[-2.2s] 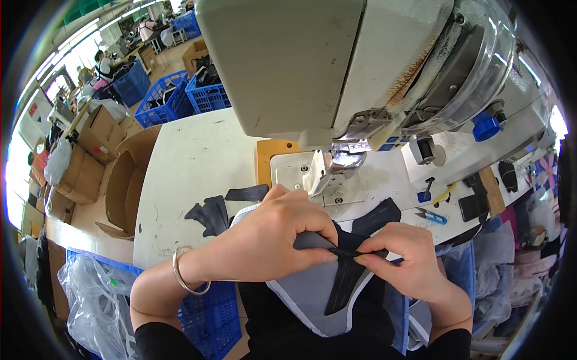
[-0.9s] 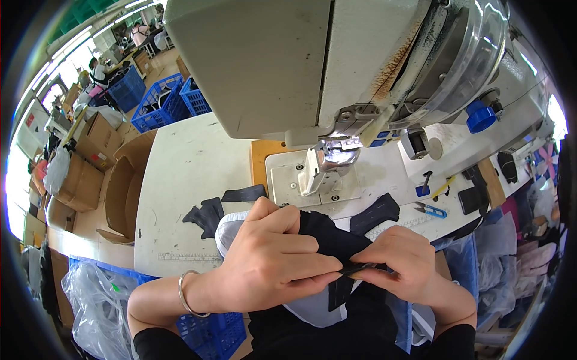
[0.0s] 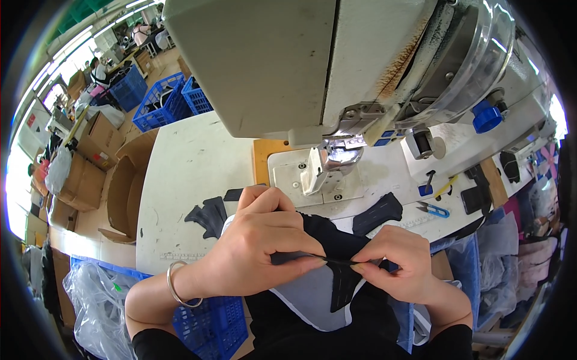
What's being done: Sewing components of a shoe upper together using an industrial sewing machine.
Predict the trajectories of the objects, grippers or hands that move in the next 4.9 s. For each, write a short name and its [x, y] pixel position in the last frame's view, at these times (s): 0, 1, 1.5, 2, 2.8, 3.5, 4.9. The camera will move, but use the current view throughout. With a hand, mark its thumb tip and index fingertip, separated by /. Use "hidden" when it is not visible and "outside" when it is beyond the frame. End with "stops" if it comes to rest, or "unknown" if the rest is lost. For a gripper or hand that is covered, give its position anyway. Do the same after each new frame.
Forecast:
grey shoe upper with black heel strip: [320, 274] [318, 275] [313, 271] [277, 221] [272, 204] [272, 204] [259, 190]
left hand: [311, 267]/[317, 255] [321, 270]/[325, 261] [309, 263]/[316, 251] [297, 187]/[300, 173] [281, 146]/[284, 132] [301, 160]/[296, 159] [304, 205]/[310, 169]
right hand: [355, 267]/[357, 259] [353, 268]/[352, 257] [348, 261]/[351, 252] [318, 204]/[320, 202] [331, 171]/[334, 179] [330, 172]/[331, 180] [329, 184]/[330, 185]

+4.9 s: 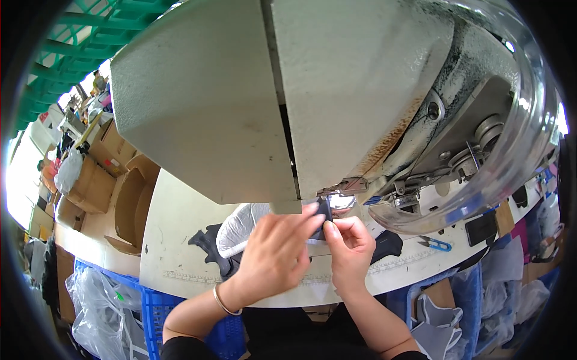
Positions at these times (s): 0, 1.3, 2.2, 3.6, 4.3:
grey shoe upper with black heel strip: [257, 227] [256, 225] [255, 222] [252, 218] [250, 216]
left hand: [300, 243]/[307, 210] [315, 233]/[325, 209] [313, 237]/[328, 207] [308, 232]/[322, 206] [302, 228]/[320, 211]

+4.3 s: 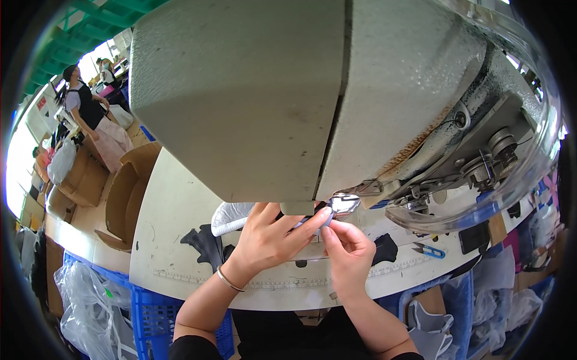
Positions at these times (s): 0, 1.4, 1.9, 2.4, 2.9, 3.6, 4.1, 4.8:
grey shoe upper with black heel strip: [248, 217] [245, 214] [254, 212] [253, 273] [351, 322] [344, 329] [345, 333] [369, 329]
blue thread snips: [429, 251] [429, 251] [429, 251] [428, 254] [428, 259] [355, 308] [368, 310] [424, 302]
left hand: [301, 231]/[320, 215] [305, 230]/[323, 208] [327, 221]/[315, 203] [226, 308]/[227, 299] [314, 294]/[322, 295] [329, 306]/[334, 308] [332, 304]/[337, 308] [360, 301]/[371, 294]
right hand: [324, 231]/[323, 222] [324, 234]/[322, 214] [385, 200]/[371, 201] [419, 256]/[422, 246] [432, 256]/[433, 255] [366, 315]/[363, 301] [373, 317]/[373, 299] [417, 314]/[409, 302]

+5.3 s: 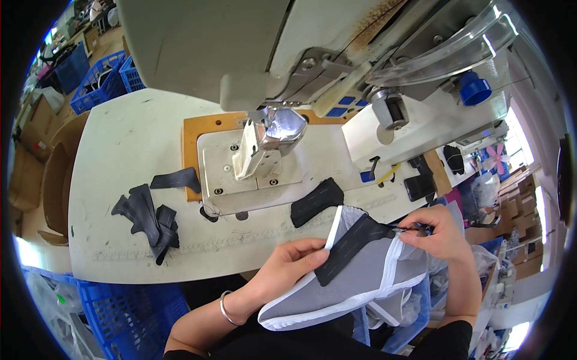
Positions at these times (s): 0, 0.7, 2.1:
grey shoe upper with black heel strip: [350, 274] [366, 211] [375, 219]
blue thread snips: [412, 229] [428, 234] [434, 246]
left hand: [328, 258]/[335, 249] [327, 269]/[334, 263] [319, 277]/[320, 281]
right hand: [401, 241]/[399, 230] [413, 230]/[413, 223] [414, 243]/[416, 237]

